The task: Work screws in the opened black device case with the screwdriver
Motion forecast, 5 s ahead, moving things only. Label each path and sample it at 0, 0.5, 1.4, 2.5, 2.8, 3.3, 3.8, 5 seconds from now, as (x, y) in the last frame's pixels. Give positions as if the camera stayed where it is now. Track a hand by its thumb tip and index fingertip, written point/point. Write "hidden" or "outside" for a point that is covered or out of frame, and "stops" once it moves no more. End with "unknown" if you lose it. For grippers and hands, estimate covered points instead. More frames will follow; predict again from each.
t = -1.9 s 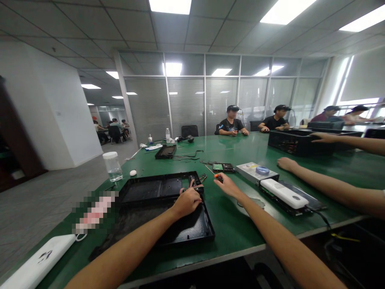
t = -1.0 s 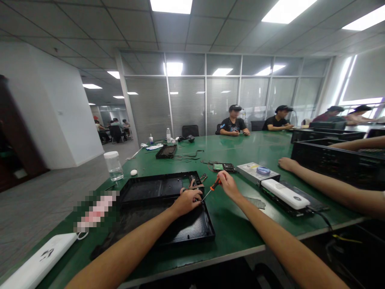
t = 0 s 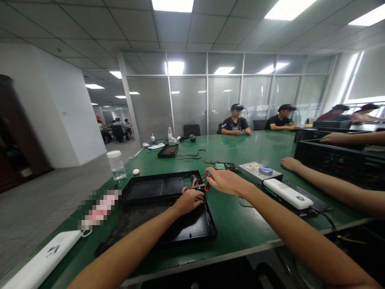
orange-handled screwdriver: (207, 188) (208, 188) (226, 184) (228, 182) (229, 181) (214, 187) (221, 182) (207, 185)
black case half with ribbon cables: (162, 188) (162, 188) (162, 188) (162, 206) (161, 220) (161, 211) (160, 214) (160, 214)
black case half with small circuit board: (162, 225) (162, 225) (162, 225) (172, 187) (174, 181) stops
left hand: (202, 203)/(205, 198) (202, 203)/(205, 199) (200, 198)/(199, 194) (177, 229)/(178, 225) (176, 247)/(179, 242) (181, 192)/(178, 187) (180, 191)/(184, 184) (201, 191)/(202, 191)
right hand: (207, 179)/(210, 178) (209, 177)/(217, 182) (220, 186)/(220, 189) unknown

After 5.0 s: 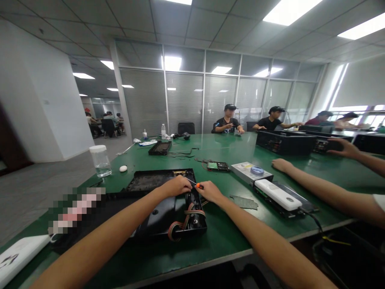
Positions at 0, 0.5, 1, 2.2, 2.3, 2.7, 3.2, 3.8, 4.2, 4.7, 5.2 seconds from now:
orange-handled screwdriver: (197, 185) (200, 178) (202, 173) (202, 185) (200, 186) (191, 181) (191, 184) (207, 174) (207, 172) (204, 160) (210, 176)
left hand: (190, 192)/(191, 192) (188, 194)/(190, 196) (188, 198)/(190, 198) (189, 198)/(191, 198) (188, 198)/(190, 198) (188, 199)/(188, 199) (186, 199)/(187, 199) (184, 197)/(187, 198) (171, 204)/(171, 204) (176, 176)/(173, 180) (170, 180)/(163, 187)
right hand: (197, 188)/(199, 192) (201, 180)/(203, 182) (209, 181)/(209, 177) (207, 176)/(208, 180) (202, 176)/(206, 180) (187, 170)/(194, 171) (190, 172)/(196, 171) (216, 169)/(215, 173) (216, 168)/(216, 173) (210, 169)/(208, 168) (200, 184)/(204, 193)

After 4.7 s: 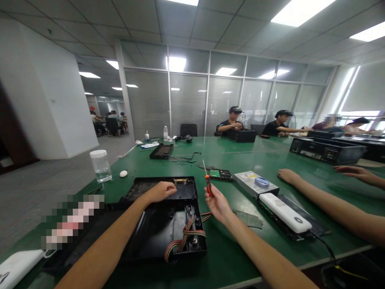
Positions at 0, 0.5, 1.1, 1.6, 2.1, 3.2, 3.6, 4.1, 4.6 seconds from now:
orange-handled screwdriver: (207, 177) (213, 200) outside (216, 230) (217, 195) (209, 199) stops
black case half with ribbon cables: (138, 231) (138, 231) (150, 249) (154, 192) (146, 208) stops
black case half with small circuit board: (161, 189) (161, 189) (162, 192) (149, 219) hidden (144, 265) stops
left hand: (177, 194)/(173, 198) (169, 197)/(162, 204) (166, 208)/(166, 206) (156, 254)/(155, 253) unknown
right hand: (213, 188)/(211, 187) (202, 210)/(206, 220) outside/(222, 285) (203, 210)/(196, 203) (214, 200)/(213, 199) (210, 207)/(208, 200) (210, 208)/(208, 203) (210, 207)/(209, 207) (210, 208)/(211, 209)

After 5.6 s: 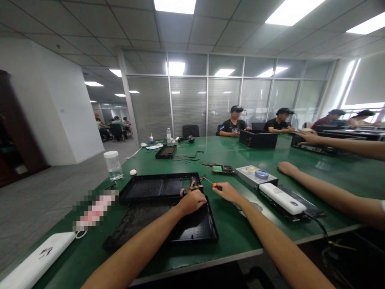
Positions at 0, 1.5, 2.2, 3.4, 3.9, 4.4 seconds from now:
orange-handled screwdriver: (214, 185) (212, 192) (206, 190) (205, 250) (221, 265) hidden
black case half with ribbon cables: (161, 187) (161, 187) (161, 187) (161, 187) (162, 188) (160, 198)
black case half with small circuit board: (165, 225) (165, 225) (165, 225) (168, 221) (173, 227) (172, 176)
left hand: (206, 202)/(207, 206) (205, 205)/(207, 200) (204, 206)/(206, 202) (192, 190)/(193, 186) (171, 198)/(172, 194) (173, 216)/(176, 211)
right hand: (214, 190)/(215, 192) (213, 181)/(217, 183) (201, 180)/(209, 180) (214, 241)/(211, 240) (227, 249)/(223, 255) (205, 194)/(202, 191)

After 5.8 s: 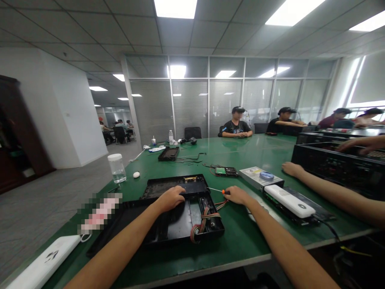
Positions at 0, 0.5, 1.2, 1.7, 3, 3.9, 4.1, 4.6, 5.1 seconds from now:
orange-handled screwdriver: (222, 191) (219, 186) (221, 186) (230, 175) (205, 184) (212, 185) (228, 175) (240, 176) (219, 255)
left hand: (182, 201)/(184, 202) (190, 198)/(191, 199) (203, 198)/(204, 200) (201, 201)/(203, 200) (200, 202)/(203, 202) (198, 201)/(202, 201) (199, 201)/(203, 201) (183, 213)/(180, 211) (180, 194)/(179, 191)
right hand: (226, 196)/(227, 198) (218, 190)/(220, 193) (220, 189)/(222, 192) (233, 176)/(234, 173) (203, 179)/(208, 175) (216, 174)/(220, 181) (236, 176)/(234, 183) (232, 176)/(233, 182) (230, 249)/(220, 242)

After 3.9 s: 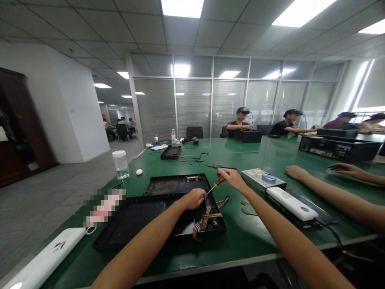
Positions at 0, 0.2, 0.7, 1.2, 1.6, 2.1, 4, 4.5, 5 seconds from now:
orange-handled screwdriver: (217, 185) (232, 175) (245, 177) (224, 252) (235, 259) hidden (223, 187) (228, 184) (220, 180)
black case half with ribbon cables: (165, 218) (165, 218) (165, 218) (168, 221) (177, 230) (170, 183) (168, 189) stops
black case half with small circuit board: (179, 185) (179, 185) (179, 185) (180, 185) (180, 187) (170, 203) (167, 226) stops
left hand: (203, 199)/(206, 200) (203, 200)/(207, 200) (187, 210)/(185, 208) (184, 192)/(183, 189) (185, 195)/(188, 192) (177, 224)/(177, 224) (207, 204)/(207, 207) unknown
right hand: (221, 174)/(224, 181) (241, 176)/(238, 183) (236, 177)/(237, 182) (235, 247)/(224, 239) (242, 253)/(237, 254) (212, 203)/(206, 200) (218, 189)/(216, 190) (223, 184)/(220, 187) (229, 184)/(226, 180)

